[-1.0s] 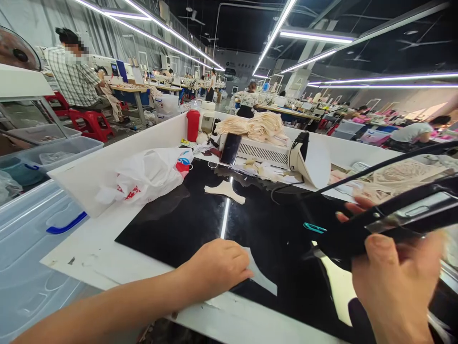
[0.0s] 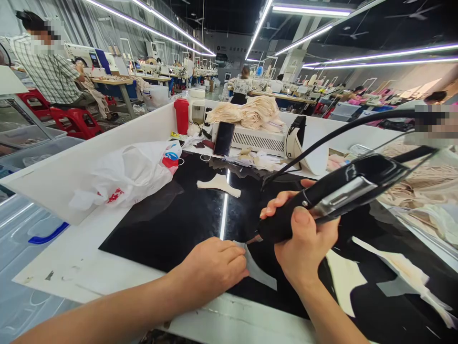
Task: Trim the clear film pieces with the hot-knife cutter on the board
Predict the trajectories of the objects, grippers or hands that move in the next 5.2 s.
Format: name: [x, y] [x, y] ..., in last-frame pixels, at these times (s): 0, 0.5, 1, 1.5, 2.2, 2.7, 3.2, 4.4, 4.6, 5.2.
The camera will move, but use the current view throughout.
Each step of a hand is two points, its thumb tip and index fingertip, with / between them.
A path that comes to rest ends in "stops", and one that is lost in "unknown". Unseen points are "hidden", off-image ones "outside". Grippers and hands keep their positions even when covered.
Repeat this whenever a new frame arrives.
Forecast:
black hot-knife cutter: [333, 196] [327, 194] [322, 188] [353, 193] [413, 238] [410, 239] [408, 238] [332, 208] [313, 197] [285, 196]
clear film piece: [250, 266] [250, 265] [250, 265] [250, 263] [248, 262] [239, 248] [238, 247] [238, 258] [234, 257] [226, 258]
left hand: [249, 271]/[242, 269] [248, 270]/[240, 268] [248, 269]/[240, 269] [253, 278]/[245, 265] [250, 280]/[248, 265] [270, 309]/[270, 285] [267, 305]/[269, 284] [206, 265]/[213, 250] [210, 262]/[214, 254] [204, 246]/[214, 243]
right hand: [291, 203]/[305, 186] [289, 200]/[299, 185] [282, 198]/[291, 182] [318, 205]/[322, 188] [377, 260]/[371, 225] [370, 254]/[368, 224] [373, 256]/[369, 224] [283, 235]/[301, 210] [265, 220]/[286, 199] [235, 212]/[255, 195]

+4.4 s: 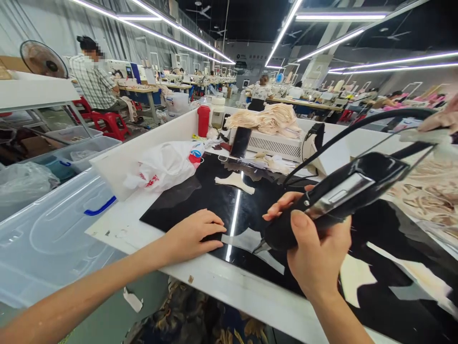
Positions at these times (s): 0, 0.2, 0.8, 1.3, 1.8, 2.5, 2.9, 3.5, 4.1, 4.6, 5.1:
black hot-knife cutter: [336, 198] [316, 188] [286, 185] [285, 191] [325, 181] [325, 194] [315, 194] [313, 200] [299, 202] [338, 196] [321, 181]
clear film piece: [250, 242] [247, 241] [239, 241] [239, 242] [248, 245] [250, 248] [247, 245] [247, 248] [245, 248] [242, 234] [232, 222]
left hand: [222, 245]/[228, 233] [225, 243]/[228, 237] [220, 229]/[229, 228] [217, 229]/[229, 230] [217, 240]/[228, 248] [231, 261]/[255, 240] [231, 263]/[255, 237] [230, 267]/[255, 239] [228, 270]/[255, 237] [226, 229]/[226, 232] [231, 244]/[243, 221]
right hand: [290, 210]/[307, 195] [276, 198]/[295, 187] [252, 193]/[269, 183] [251, 199]/[265, 186] [281, 189]/[300, 179] [288, 193]/[307, 182] [280, 193]/[302, 184] [276, 198]/[294, 189] [264, 202]/[280, 191] [305, 192]/[326, 185] [284, 180]/[303, 176]

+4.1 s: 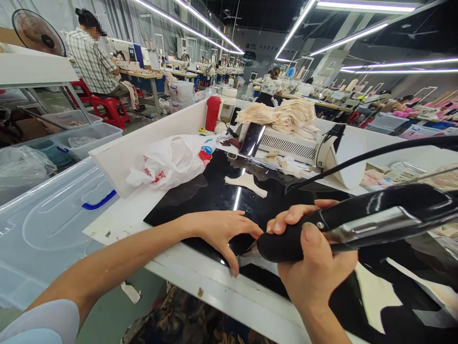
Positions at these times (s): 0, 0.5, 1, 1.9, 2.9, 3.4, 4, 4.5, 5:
black hot-knife cutter: [351, 224] [398, 219] [374, 197] [349, 195] [340, 205] [343, 216] [383, 221] [385, 216] [374, 221]
clear film piece: [258, 258] [253, 242] [243, 227] [243, 228] [243, 232] [244, 229] [252, 235] [253, 248] [252, 245]
left hand: [239, 281]/[269, 246] [236, 235]/[236, 238] [242, 252]/[255, 227] [240, 260]/[258, 231] [240, 259]/[255, 235] [239, 261]/[255, 233] [245, 241]/[246, 243] [246, 256]/[256, 251] [246, 254]/[256, 250]
right hand: [301, 218]/[317, 205] [351, 209]/[375, 202] [322, 191]/[343, 187] [307, 192]/[329, 190] [297, 202]/[318, 195] [297, 210]/[317, 202] [338, 211]/[365, 205] [337, 206]/[360, 201] [322, 214]/[344, 206]

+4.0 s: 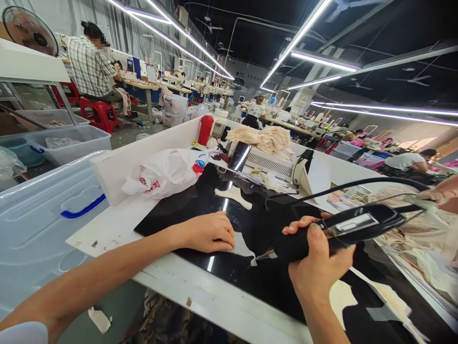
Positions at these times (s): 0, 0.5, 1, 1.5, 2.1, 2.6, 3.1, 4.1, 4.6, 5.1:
black hot-knife cutter: [336, 229] [338, 225] [331, 230] [330, 229] [329, 233] [329, 236] [325, 239] [340, 235] [348, 237] [363, 237]
clear film piece: [238, 245] [239, 257] [238, 254] [240, 253] [242, 252] [242, 252] [240, 255] stops
left hand: [232, 250]/[233, 253] [233, 265]/[241, 261] [233, 264]/[242, 259] [234, 262]/[243, 256] [230, 279]/[246, 264] [230, 281]/[246, 265] [228, 284]/[243, 265] [235, 279]/[250, 266] stops
right hand: [306, 221]/[325, 217] [305, 217]/[321, 214] [294, 224]/[310, 218] [293, 221]/[312, 217] [291, 224]/[308, 219] [288, 231]/[304, 222] [281, 235]/[296, 226] [307, 226]/[325, 222] [317, 227]/[334, 224] [327, 228]/[347, 226]

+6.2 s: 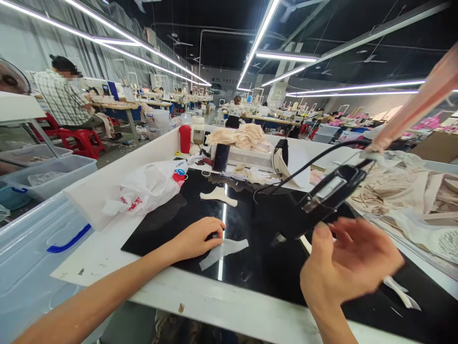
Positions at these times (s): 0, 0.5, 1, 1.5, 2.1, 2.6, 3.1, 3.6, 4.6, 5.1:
clear film piece: [224, 248] [223, 236] [223, 195] [220, 195] stops
left hand: [221, 242]/[221, 243] [222, 225]/[219, 226] [218, 191]/[215, 185] [219, 194]/[217, 192] [215, 188]/[214, 190] [259, 248]/[256, 250] [307, 287]/[299, 282] [307, 289]/[302, 279] [307, 288]/[309, 282] [303, 285]/[305, 285]
right hand: [319, 228]/[362, 222] [233, 228]/[231, 232] [231, 192]/[227, 195] [224, 196]/[226, 197] [218, 207]/[213, 205] [329, 278]/[319, 276] [326, 275]/[317, 278] [328, 277]/[320, 282] [332, 284]/[322, 289] [337, 277]/[329, 280]

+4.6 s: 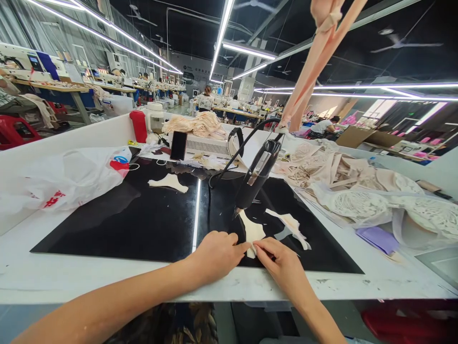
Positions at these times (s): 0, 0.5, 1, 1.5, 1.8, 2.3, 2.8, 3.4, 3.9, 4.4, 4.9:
clear film piece: [253, 232] [253, 233] [271, 217] [274, 231] [228, 254] [183, 247] [160, 245] [158, 240] [170, 228] stops
left hand: [240, 253]/[244, 249] [237, 251]/[240, 252] [241, 252]/[241, 252] [240, 246]/[248, 243] [231, 236]/[231, 245] [181, 234]/[182, 237] [160, 231]/[157, 234] [159, 226]/[158, 229] [169, 213]/[173, 211] [162, 206]/[164, 206] [161, 207]/[162, 205]
right hand: [257, 246]/[251, 252] [260, 240]/[258, 244] [279, 208]/[276, 212] [315, 217]/[289, 222] [251, 238]/[235, 246] [202, 251]/[200, 253] [183, 252]/[183, 257] [181, 250]/[180, 256] [189, 238]/[189, 237] [268, 225]/[266, 228] [287, 231]/[283, 228]

